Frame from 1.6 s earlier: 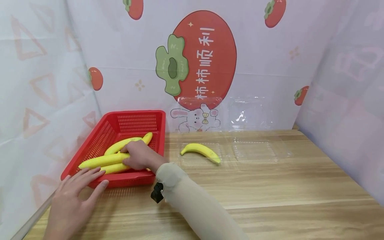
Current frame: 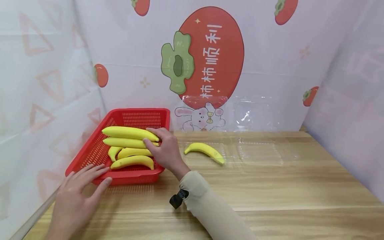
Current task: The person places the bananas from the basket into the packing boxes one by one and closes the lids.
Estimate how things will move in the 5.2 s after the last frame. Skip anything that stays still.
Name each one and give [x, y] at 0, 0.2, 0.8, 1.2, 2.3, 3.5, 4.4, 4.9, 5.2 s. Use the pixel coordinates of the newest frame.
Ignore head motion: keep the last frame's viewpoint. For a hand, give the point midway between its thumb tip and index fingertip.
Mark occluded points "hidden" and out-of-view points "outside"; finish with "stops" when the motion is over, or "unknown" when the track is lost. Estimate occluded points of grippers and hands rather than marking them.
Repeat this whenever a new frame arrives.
pair of yellow bananas: [130, 137] [131, 136] [130, 137] [130, 138] [148, 132] [184, 128] [206, 128] [206, 131] [204, 139]
right hand: [144, 135] [144, 135] [144, 135] [143, 135] [162, 130] [196, 127] [218, 128] [217, 131] [214, 136]

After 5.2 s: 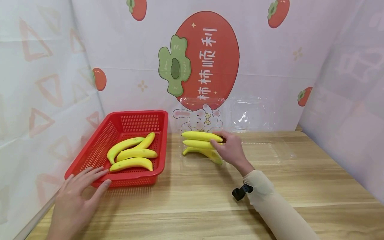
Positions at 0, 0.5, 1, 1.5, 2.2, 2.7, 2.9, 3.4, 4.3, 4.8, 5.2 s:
pair of yellow bananas: [202, 139] [200, 148] [201, 155] stops
right hand: [212, 137] [209, 145] [209, 149] [208, 152] [210, 142] [211, 138] [212, 138] [212, 136] [212, 135] [209, 133] [205, 132]

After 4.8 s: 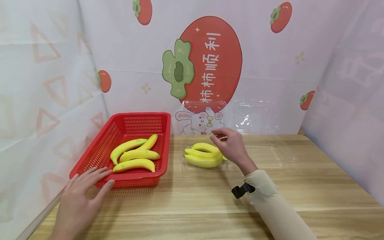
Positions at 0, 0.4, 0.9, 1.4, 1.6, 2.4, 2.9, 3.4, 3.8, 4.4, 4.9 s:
right hand: [211, 135] [208, 134] [205, 132] [194, 130] [191, 129] [171, 125] [160, 126] [147, 129] [138, 131] [138, 132] [137, 134]

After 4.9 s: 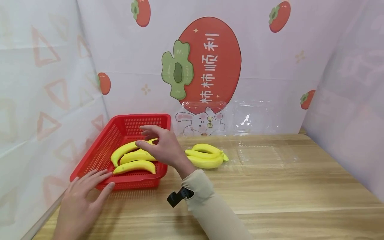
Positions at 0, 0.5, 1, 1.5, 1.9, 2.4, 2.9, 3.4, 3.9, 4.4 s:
single yellow banana: [136, 165] [136, 165] [136, 165] [132, 166] [131, 166] [131, 167] [130, 167] [131, 166] [132, 172] [133, 171]
right hand: [137, 136] [132, 142] [128, 157] [130, 166] [134, 172] [138, 175] [133, 174] [133, 171] [141, 172] [139, 173]

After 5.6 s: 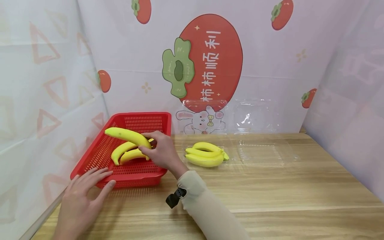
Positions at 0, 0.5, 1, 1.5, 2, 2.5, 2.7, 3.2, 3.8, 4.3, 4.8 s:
single yellow banana: [130, 135] [136, 143] [136, 143] [137, 142] [142, 139] [152, 137] [158, 135] [165, 131] [177, 128] [191, 125] [205, 124]
right hand: [139, 141] [142, 141] [143, 142] [144, 141] [150, 139] [160, 136] [166, 134] [173, 130] [185, 128] [200, 126] [214, 125]

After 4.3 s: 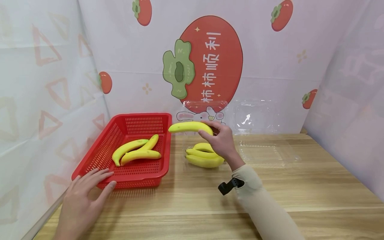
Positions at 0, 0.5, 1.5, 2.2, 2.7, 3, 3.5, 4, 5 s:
single yellow banana: [191, 126] [206, 125] [210, 131] [210, 142] [210, 145] stops
right hand: [200, 127] [214, 125] [219, 130] [216, 141] [217, 142] [217, 143] [219, 143] [220, 134] [224, 125]

